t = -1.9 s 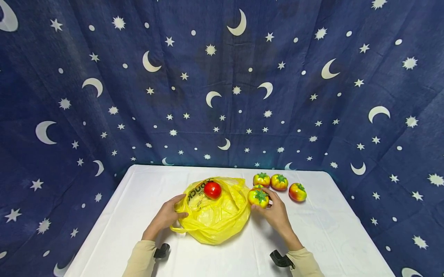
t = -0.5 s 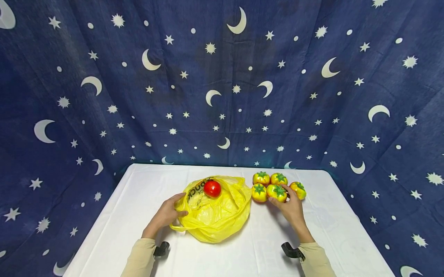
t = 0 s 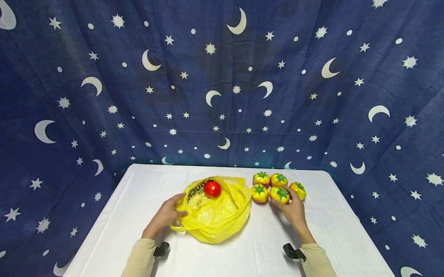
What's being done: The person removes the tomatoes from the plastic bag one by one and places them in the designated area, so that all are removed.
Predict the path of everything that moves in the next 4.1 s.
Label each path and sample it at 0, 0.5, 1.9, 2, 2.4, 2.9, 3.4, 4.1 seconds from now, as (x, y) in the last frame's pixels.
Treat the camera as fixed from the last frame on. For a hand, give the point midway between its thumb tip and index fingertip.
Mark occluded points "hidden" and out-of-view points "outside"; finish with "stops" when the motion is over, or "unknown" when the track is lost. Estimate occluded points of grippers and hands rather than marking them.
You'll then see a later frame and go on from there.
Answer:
right hand: (282, 194) (283, 196) (282, 195) (283, 195) (283, 190) (277, 186) (266, 184) (246, 186)

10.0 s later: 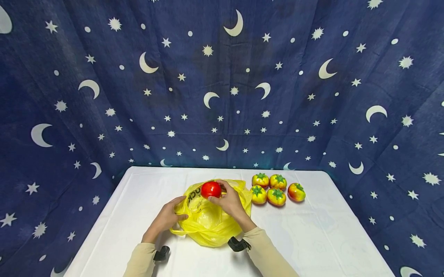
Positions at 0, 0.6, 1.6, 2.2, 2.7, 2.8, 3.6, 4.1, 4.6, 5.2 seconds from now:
red-yellow tomato with green stem: (212, 190) (215, 190) (224, 189) (232, 190) (241, 192) (242, 192) (253, 196) (258, 198) (261, 199) (266, 202)
right hand: (214, 190) (216, 190) (225, 188) (233, 189) (240, 190) (242, 190) (252, 194) (258, 196) (260, 197) (265, 200)

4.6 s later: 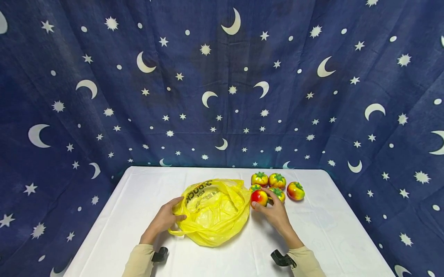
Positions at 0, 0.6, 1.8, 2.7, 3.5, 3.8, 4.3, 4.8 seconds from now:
red-yellow tomato with green stem: (259, 199) (265, 201) (280, 205) (292, 209) stops
right hand: (259, 196) (264, 199) (281, 205) (293, 208) (298, 207) stops

